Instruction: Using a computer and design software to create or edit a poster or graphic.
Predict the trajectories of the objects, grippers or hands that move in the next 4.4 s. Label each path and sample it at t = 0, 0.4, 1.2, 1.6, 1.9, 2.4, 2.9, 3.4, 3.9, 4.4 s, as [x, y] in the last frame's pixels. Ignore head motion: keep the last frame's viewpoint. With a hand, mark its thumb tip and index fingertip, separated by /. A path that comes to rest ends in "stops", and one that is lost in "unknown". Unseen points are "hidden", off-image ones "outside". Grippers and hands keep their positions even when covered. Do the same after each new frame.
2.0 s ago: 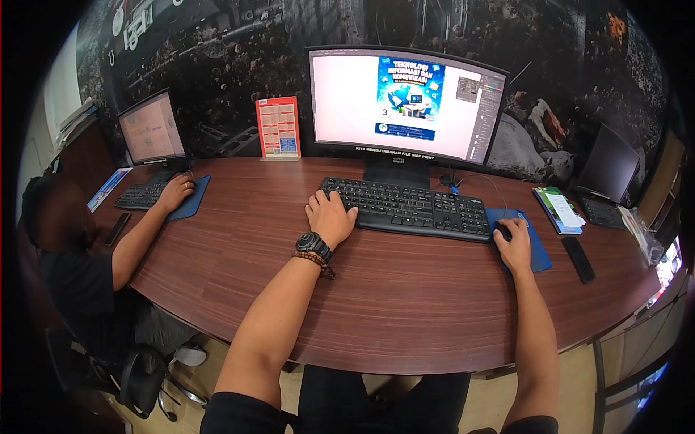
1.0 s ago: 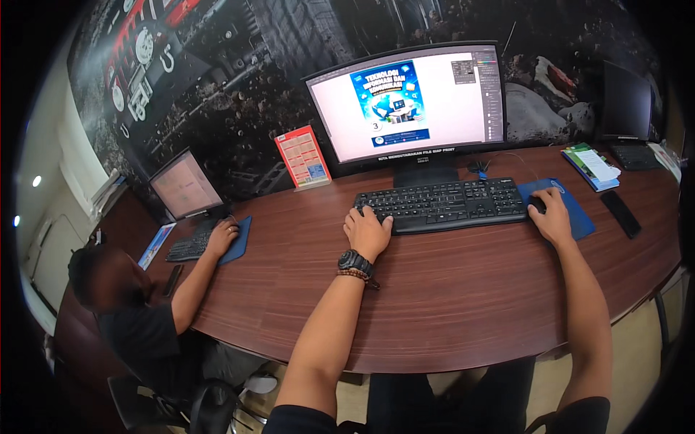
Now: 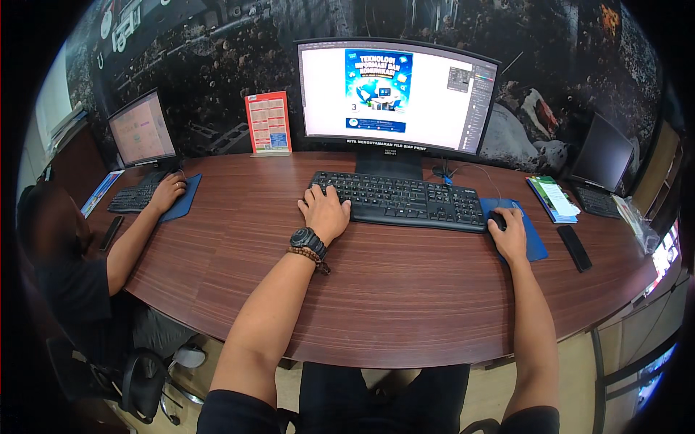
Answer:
left hand: [347, 203]/[330, 194] [346, 203]/[331, 191] [343, 203]/[329, 189] [344, 203]/[331, 187] [346, 203]/[326, 185] [356, 210]/[318, 182] stops

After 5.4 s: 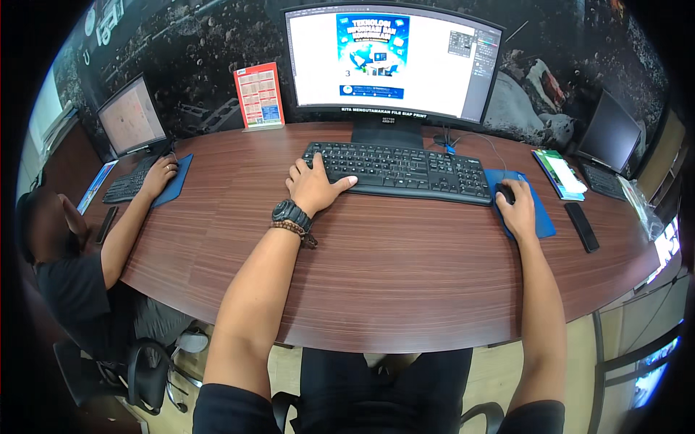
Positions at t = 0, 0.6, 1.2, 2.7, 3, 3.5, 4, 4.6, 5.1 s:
left hand: [355, 182]/[316, 157] [354, 183]/[314, 157] [353, 183]/[313, 157] [354, 183]/[314, 158] [353, 183]/[313, 158] [352, 183]/[307, 169] [352, 184]/[307, 170] [352, 183]/[315, 155] [353, 183]/[317, 157]

